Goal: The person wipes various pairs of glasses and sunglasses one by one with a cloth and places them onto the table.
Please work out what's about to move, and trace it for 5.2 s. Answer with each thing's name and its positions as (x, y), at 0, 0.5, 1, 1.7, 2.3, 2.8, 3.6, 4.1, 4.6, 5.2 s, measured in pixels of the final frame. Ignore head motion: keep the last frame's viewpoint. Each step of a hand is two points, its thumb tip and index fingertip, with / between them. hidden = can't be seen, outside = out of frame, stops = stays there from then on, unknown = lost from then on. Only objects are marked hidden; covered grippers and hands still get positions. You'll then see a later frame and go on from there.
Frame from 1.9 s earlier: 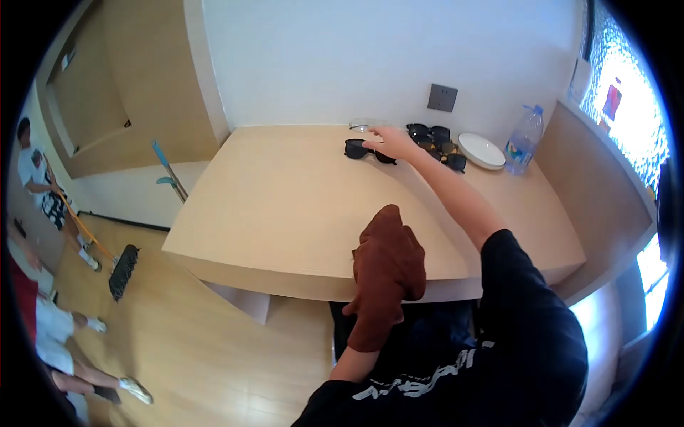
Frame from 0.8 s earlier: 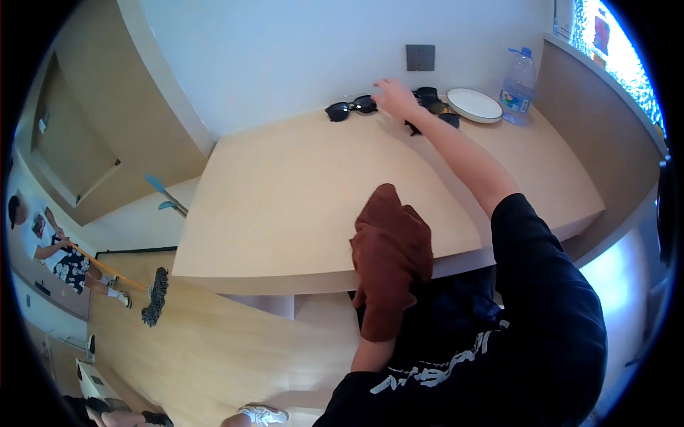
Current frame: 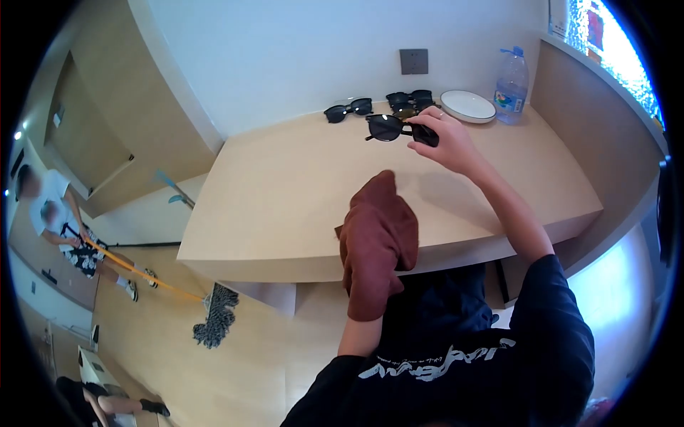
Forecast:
brown cleaning cloth: (376, 241) (391, 251) (375, 243) (379, 246) (393, 247) (391, 251) (409, 281) (378, 242) (406, 271) (373, 259)
black sunglasses: (403, 129) (401, 196) (435, 222) (438, 252) (454, 240) (460, 237) (403, 261) (421, 267) (435, 199) (419, 206)
left hand: (392, 218)/(382, 203) (400, 218)/(414, 192) (407, 209)/(398, 192) (410, 223)/(398, 222) (423, 227)/(408, 225) (413, 207)/(407, 211) (438, 248)/(440, 233) (410, 220)/(406, 201) (440, 241)/(436, 215) (404, 239)/(400, 216)
right hand: (413, 148)/(412, 125) (410, 210)/(416, 187) (447, 226)/(444, 207) (459, 245)/(454, 236) (465, 238)/(463, 230) (469, 233)/(470, 221) (421, 252)/(419, 237) (432, 259)/(443, 237) (432, 218)/(447, 189) (420, 225)/(418, 198)

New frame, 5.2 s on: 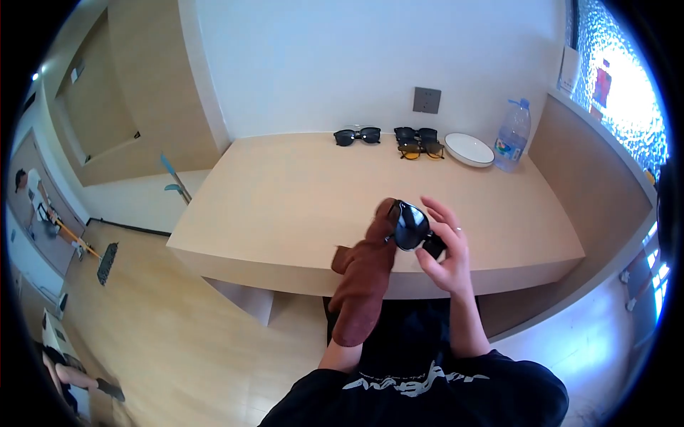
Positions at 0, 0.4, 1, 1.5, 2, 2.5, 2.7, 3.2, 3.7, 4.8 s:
brown cleaning cloth: (363, 278) (356, 272) (359, 272) (363, 274) (370, 271) (368, 268) (371, 269) (377, 270) (373, 268) (289, 259)
black sunglasses: (417, 231) (415, 146) (356, 142) stops
yellow-lens glasses: (421, 151) (421, 151) (421, 151) (421, 151) (421, 151) (421, 151) (421, 151) (421, 151) (423, 152) (318, 208)
left hand: (396, 263)/(395, 241) (383, 248)/(378, 245) (387, 234)/(386, 238) (385, 232)/(387, 241) (403, 226)/(401, 246) (397, 235)/(404, 248) (399, 236)/(405, 247) (398, 243)/(405, 247) (391, 244)/(392, 253) (322, 215)/(312, 205)
right hand: (414, 249)/(417, 223) (404, 170)/(413, 146) (362, 158)/(364, 135) (371, 150)/(376, 127) (377, 151)/(382, 123) (356, 149)/(365, 128) (356, 147)/(367, 129) (365, 154)/(370, 134) (432, 159)/(434, 137) (351, 212)/(326, 190)

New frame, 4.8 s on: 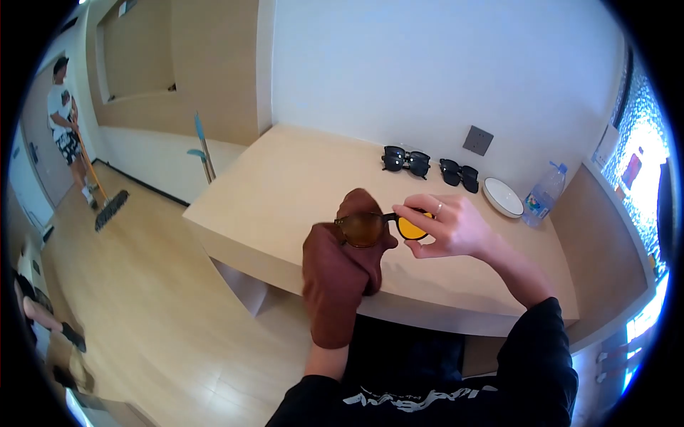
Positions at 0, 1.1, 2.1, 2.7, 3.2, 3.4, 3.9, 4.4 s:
brown cleaning cloth: (340, 269) (351, 277) (395, 296) (392, 299) (385, 292) (383, 289) stops
yellow-lens glasses: (389, 224) (408, 242) (456, 270) (453, 273) (445, 262) (442, 259) (439, 260) (442, 251)
left hand: (388, 231)/(379, 219) (379, 253)/(383, 241) (429, 265)/(430, 261) (418, 267)/(429, 264) (414, 262)/(419, 261) (399, 245)/(412, 255) (406, 250)/(412, 250) (414, 247)/(415, 242)

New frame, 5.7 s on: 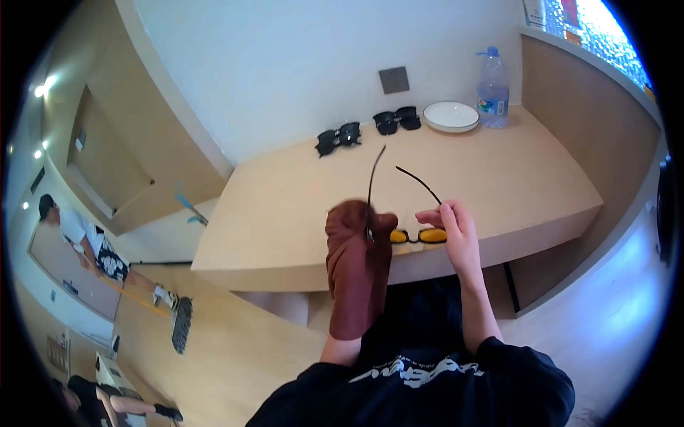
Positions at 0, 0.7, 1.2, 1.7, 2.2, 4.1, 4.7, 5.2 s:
brown cleaning cloth: (357, 265) (357, 276) (349, 275) (354, 269) (355, 280) (347, 281) (345, 285) (352, 282)
yellow-lens glasses: (411, 235) (422, 261) (401, 255) (412, 250) (419, 241) (396, 245) (390, 239) (383, 241)
left hand: (387, 222)/(386, 212) (352, 219)/(361, 233) (329, 218)/(334, 230) (362, 224)/(390, 216) (381, 236)/(385, 229) (361, 244)/(367, 236) (360, 246)/(359, 245) (358, 242)/(360, 239)
right hand: (437, 203)/(426, 208) (450, 211)/(440, 219) (416, 258)/(416, 218) (423, 248)/(442, 221) (433, 242)/(450, 216) (414, 248)/(415, 220) (406, 238)/(408, 211) (402, 249)/(400, 221)

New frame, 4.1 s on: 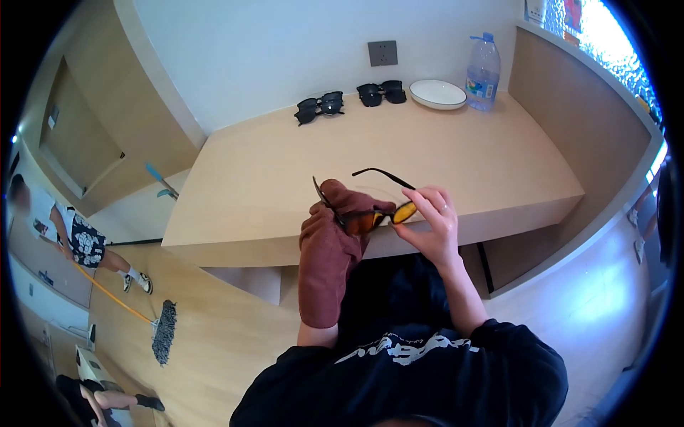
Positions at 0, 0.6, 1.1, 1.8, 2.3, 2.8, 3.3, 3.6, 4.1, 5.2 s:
brown cleaning cloth: (332, 253) (330, 258) (341, 253) (334, 247) (329, 238) (356, 233) (356, 231) (363, 238) (365, 248) (361, 261)
yellow-lens glasses: (385, 216) (378, 209) (373, 210) (369, 203) (369, 173) (339, 181) (346, 184) (354, 186) (358, 183) (348, 213)
left hand: (348, 213)/(355, 205) (347, 216)/(345, 214) (349, 210)/(350, 207) (358, 190)/(360, 187) (354, 194)/(339, 188) (365, 189)/(366, 174) (377, 210)/(363, 196) (390, 219)/(384, 207) (396, 219)/(390, 208) (394, 223)/(395, 208)
right hand: (401, 220)/(405, 190) (394, 209)/(401, 180) (390, 220)/(392, 189) (388, 213)/(389, 181) (381, 195)/(398, 157) (373, 211)/(382, 170) (382, 205)/(390, 170) (386, 198)/(387, 169) (356, 193)/(355, 184) (358, 216)/(350, 202)

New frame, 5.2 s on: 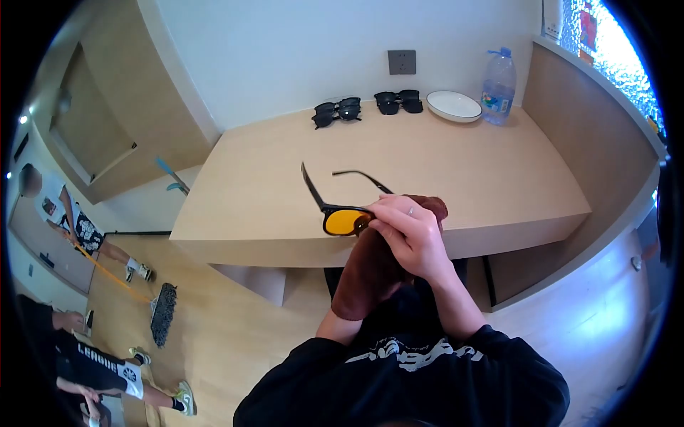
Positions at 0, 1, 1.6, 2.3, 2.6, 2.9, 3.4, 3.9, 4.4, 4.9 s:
brown cleaning cloth: (372, 267) (365, 243) (377, 266) (371, 268) (366, 253) (365, 258) (362, 240) (372, 251) (345, 219) (360, 245)
yellow-lens glasses: (363, 219) (348, 254) (390, 200) (363, 206) (359, 193) (362, 189) (402, 158) (382, 186) (399, 197) (387, 201)
left hand: (406, 231)/(409, 217) (398, 222)/(404, 208) (395, 227)/(393, 212) (392, 224)/(382, 210) (390, 212)/(381, 197) (388, 214)/(379, 200) (386, 209)/(378, 210) (413, 212)/(415, 188) (352, 172)/(352, 173) (408, 208)/(401, 194)
right hand: (375, 222)/(369, 208) (369, 262)/(362, 251) (400, 216)/(396, 204) (378, 214)/(375, 204) (376, 211)/(377, 183) (368, 197)/(370, 187) (403, 177)/(402, 172) (392, 194)/(392, 185) (400, 209)/(397, 206) (396, 209)/(400, 193)

